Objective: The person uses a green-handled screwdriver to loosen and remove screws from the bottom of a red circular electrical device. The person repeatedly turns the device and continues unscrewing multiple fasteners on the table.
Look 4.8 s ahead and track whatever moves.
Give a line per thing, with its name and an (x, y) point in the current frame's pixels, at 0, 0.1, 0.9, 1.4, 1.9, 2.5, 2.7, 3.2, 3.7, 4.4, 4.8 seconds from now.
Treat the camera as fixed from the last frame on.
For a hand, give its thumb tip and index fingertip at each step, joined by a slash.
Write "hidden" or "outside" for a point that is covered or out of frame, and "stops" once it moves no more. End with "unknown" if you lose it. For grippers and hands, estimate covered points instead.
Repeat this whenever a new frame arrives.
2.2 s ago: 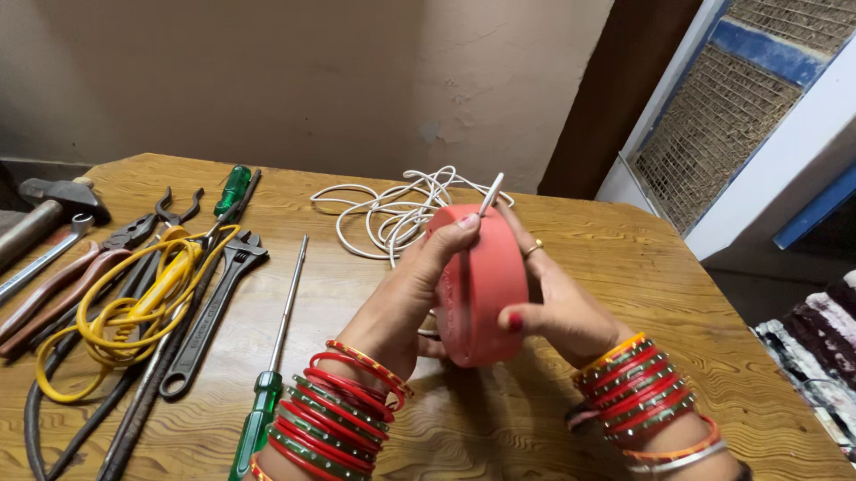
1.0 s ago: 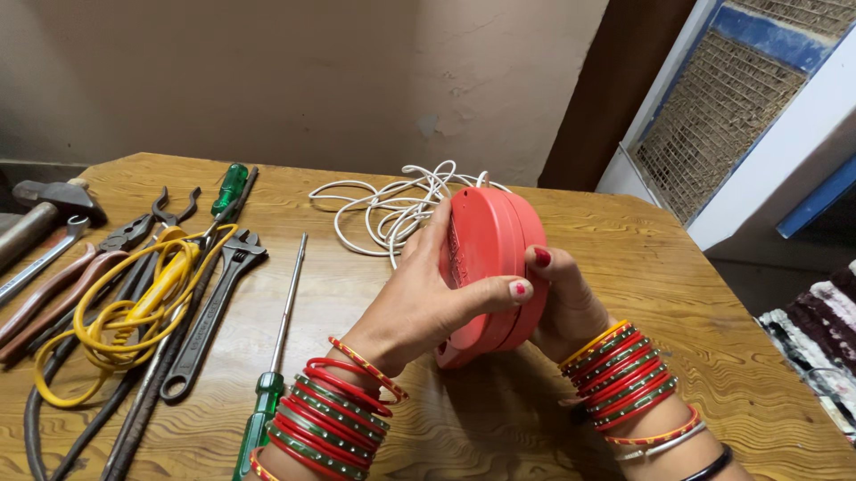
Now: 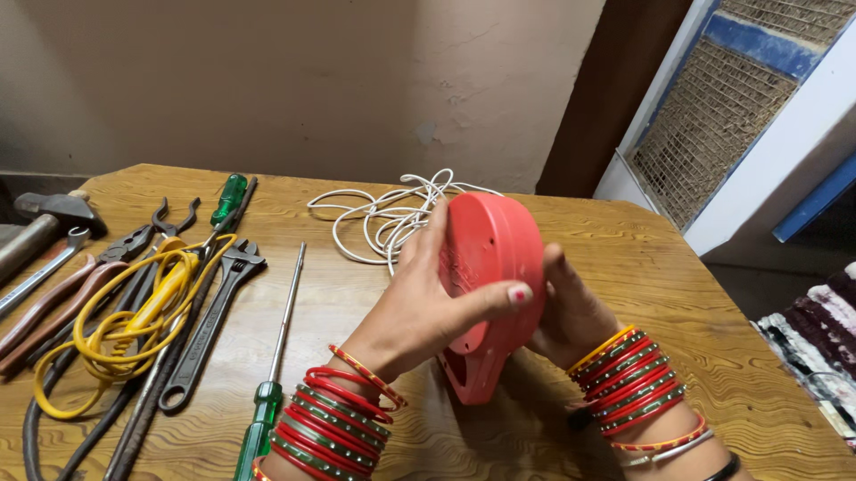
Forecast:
red round extension cord reel: (491, 283) (486, 287) (488, 297) (472, 289) (472, 284) (482, 290) (494, 285) (496, 273) (504, 264) stops
small translucent tester screwdriver: hidden hidden hidden hidden hidden (366, 363) (366, 363) (372, 328) (406, 284) (449, 300) (466, 307)
left hand: (519, 297)/(439, 202) (508, 278)/(461, 204) (515, 315)/(433, 202) (508, 289)/(444, 221) (491, 282)/(403, 212) (439, 267)/(405, 210) (366, 273)/(361, 276) (365, 345)/(351, 333) (408, 288)/(411, 272) (458, 315)/(457, 300) (467, 319)/(467, 313)
right hand: (560, 247)/(478, 241) (542, 265)/(475, 251) (533, 259)/(470, 267) (545, 223)/(508, 224) (522, 252)/(505, 245) (530, 252)/(510, 249) (544, 249)/(524, 248) (543, 249)/(524, 239) (552, 248)/(536, 237) stops

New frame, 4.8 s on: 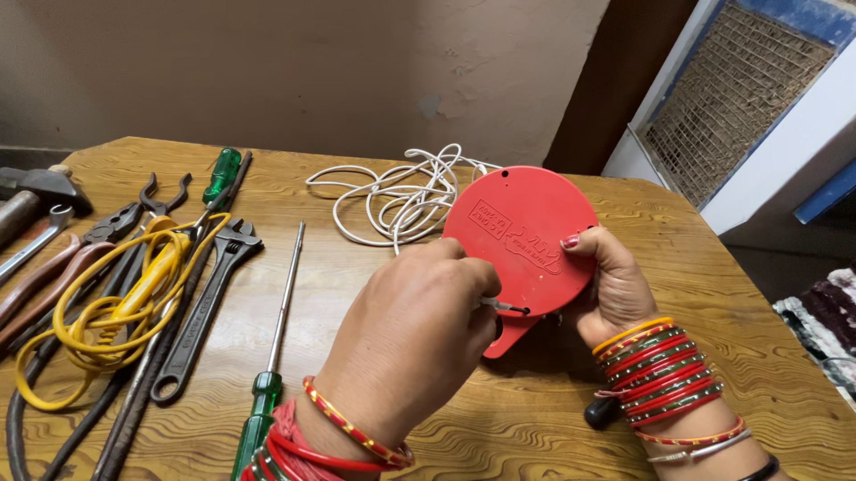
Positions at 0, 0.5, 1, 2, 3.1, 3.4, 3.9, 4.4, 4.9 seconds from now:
red round extension cord reel: (520, 246) (520, 238) (514, 236) (509, 238) (517, 235) (516, 235) (510, 237) (507, 251) (501, 261)
small translucent tester screwdriver: (492, 305) hidden hidden hidden hidden hidden hidden (503, 315) (348, 311)
left hand: (482, 312)/(483, 305) (515, 338)/(515, 339) (509, 360)/(487, 357) (494, 345)/(492, 355) (502, 337)/(481, 322) (497, 357)/(477, 313) (494, 335)/(480, 345) (470, 315)/(433, 308) (333, 352)/(334, 352)
right hand: (571, 237)/(551, 216) (568, 234)/(548, 212) (557, 222)/(537, 206) (551, 225)/(542, 211) (550, 223)/(538, 210) (548, 224)/(536, 213) (541, 223)/(535, 210) (548, 224)/(535, 213) (547, 227)/(532, 223)

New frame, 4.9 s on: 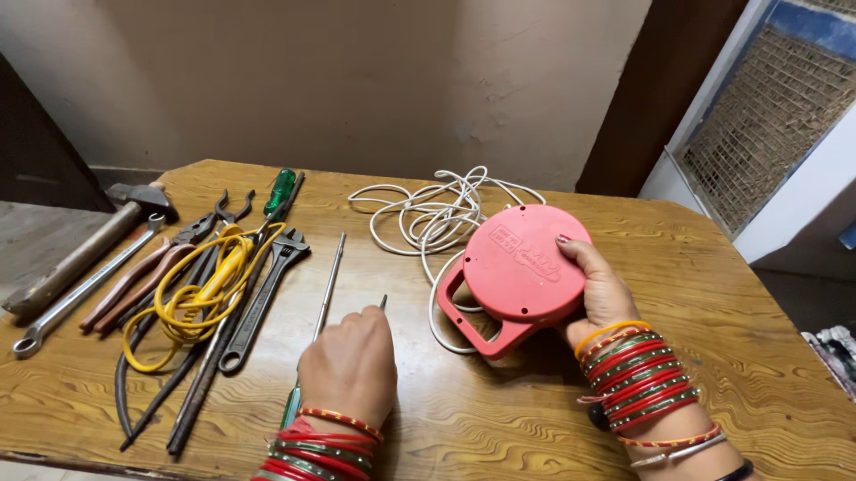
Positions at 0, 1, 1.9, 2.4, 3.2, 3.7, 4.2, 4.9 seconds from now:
red round extension cord reel: (522, 270) (509, 273) (489, 318) (463, 323) (480, 312) (475, 309) (426, 269) (457, 321)
white power cord with plug: (433, 216) (433, 216) (433, 216) (433, 216) (433, 216) (433, 216) (503, 198) (499, 214)
long green-handled screwdriver: (320, 327) (297, 318) (447, 267) (470, 228) (342, 200) (328, 267) (296, 295) (365, 260)
small translucent tester screwdriver: (383, 305) (375, 354) stops
left hand: (369, 341)/(370, 342) (318, 320)/(319, 290) (351, 257)/(340, 250) (467, 163)/(475, 118) (374, 78)/(361, 116) (406, 196)/(386, 231) (377, 235)/(352, 267) (412, 272)/(388, 301)
right hand: (564, 239)/(553, 236) (553, 245)/(538, 239) (536, 288)/(546, 269) (468, 285)/(439, 270) (515, 286)/(540, 297) (521, 267)/(523, 293) (514, 246)/(484, 252) (538, 301)/(528, 267)

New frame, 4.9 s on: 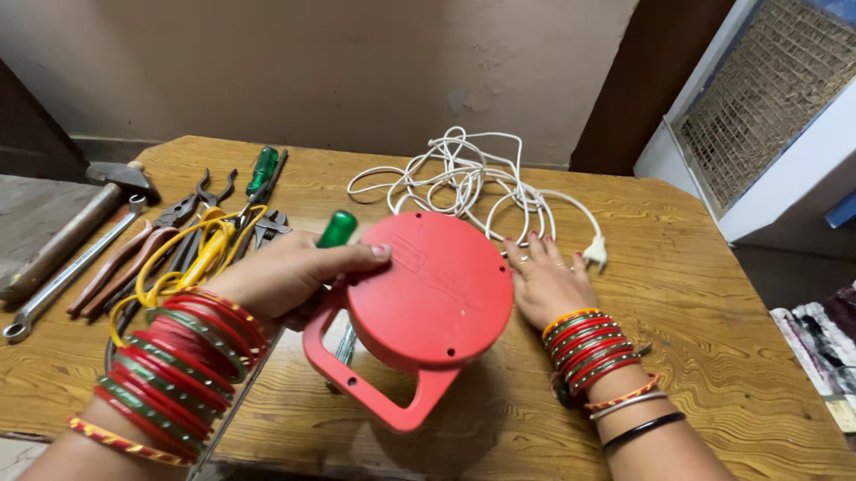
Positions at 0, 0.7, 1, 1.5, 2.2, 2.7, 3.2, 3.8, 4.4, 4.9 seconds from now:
red round extension cord reel: (424, 301) (463, 304) (457, 309) (440, 311) (414, 350) (432, 373) stops
long green-handled screwdriver: (328, 240) (406, 258) (406, 258) (368, 209) (186, 179) (275, 160) (338, 172) (414, 169) (443, 66) (416, 181)
left hand: (379, 251)/(355, 281) (440, 275)/(404, 298) (438, 277)/(412, 295) (392, 225)/(382, 241) (174, 25)/(193, 56) (249, 38)/(256, 54) (335, 57)/(339, 72) (430, 32)/(455, 104) (435, 76)/(473, 160) (406, 68)/(444, 145)
right hand: (516, 274)/(507, 239) (533, 268)/(527, 237) (478, 284)/(469, 247) (459, 300)/(473, 246) (444, 288)/(460, 241) (428, 299)/(447, 251) (424, 298)/(444, 249) (428, 300)/(443, 261) stops

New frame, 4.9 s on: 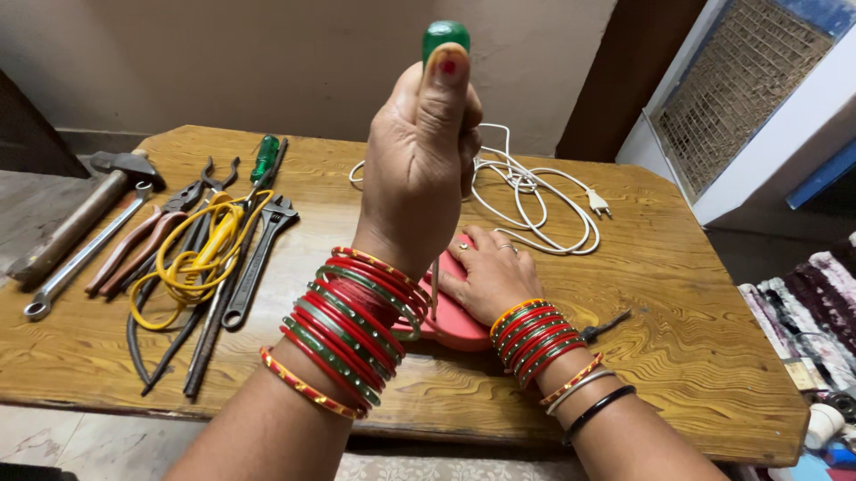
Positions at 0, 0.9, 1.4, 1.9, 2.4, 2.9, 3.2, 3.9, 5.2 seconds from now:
long green-handled screwdriver: (443, 160) hidden hidden (460, 178) (437, 183) (426, 215) (429, 202) (436, 173) (489, 60)
left hand: (441, 66)/(463, 130) outside/(511, 34) outside/(535, 36) outside/(472, 93) outside/(445, 83) outside/(467, 95) outside/(445, 55) (491, 59)/(474, 73) (516, 64)/(450, 87)
right hand: (434, 276)/(448, 247) (448, 281)/(459, 251) (445, 275)/(449, 257) (431, 278)/(448, 245) (432, 281)/(446, 238) (432, 282)/(446, 235) (436, 286)/(445, 245) (432, 281)/(446, 239) (444, 246)/(442, 258)

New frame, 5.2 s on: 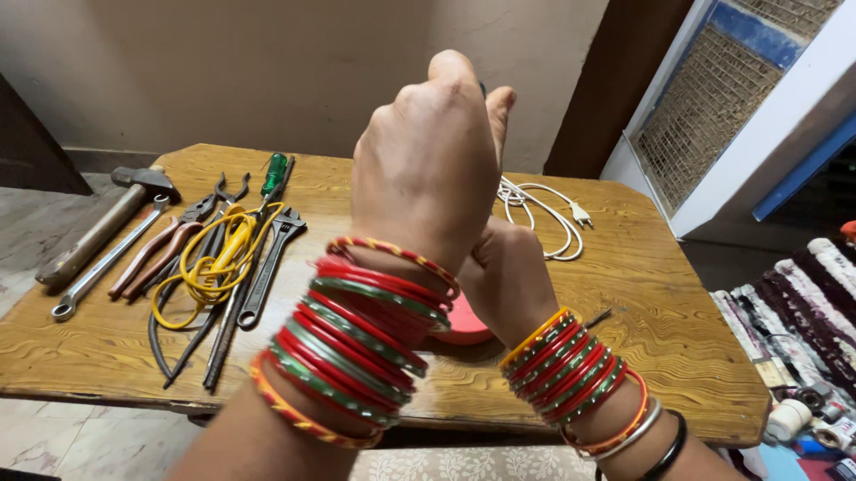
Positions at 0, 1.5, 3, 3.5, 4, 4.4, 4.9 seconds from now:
long green-handled screwdriver: (481, 91) (457, 185) (469, 180) (464, 182) (464, 183) (457, 172) (458, 172)
left hand: (502, 95)/(452, 111) (482, 145)/(471, 127) (495, 138)/(485, 113) (501, 142)/(460, 112) (506, 129)/(453, 113) (471, 136)/(437, 127) (487, 122)/(447, 112)
right hand: (444, 242)/(442, 253) (442, 214)/(440, 210) (451, 202)/(447, 189) (444, 199)/(444, 179) (441, 186)/(443, 182) (453, 189)/(441, 177) (441, 186)/(447, 172)

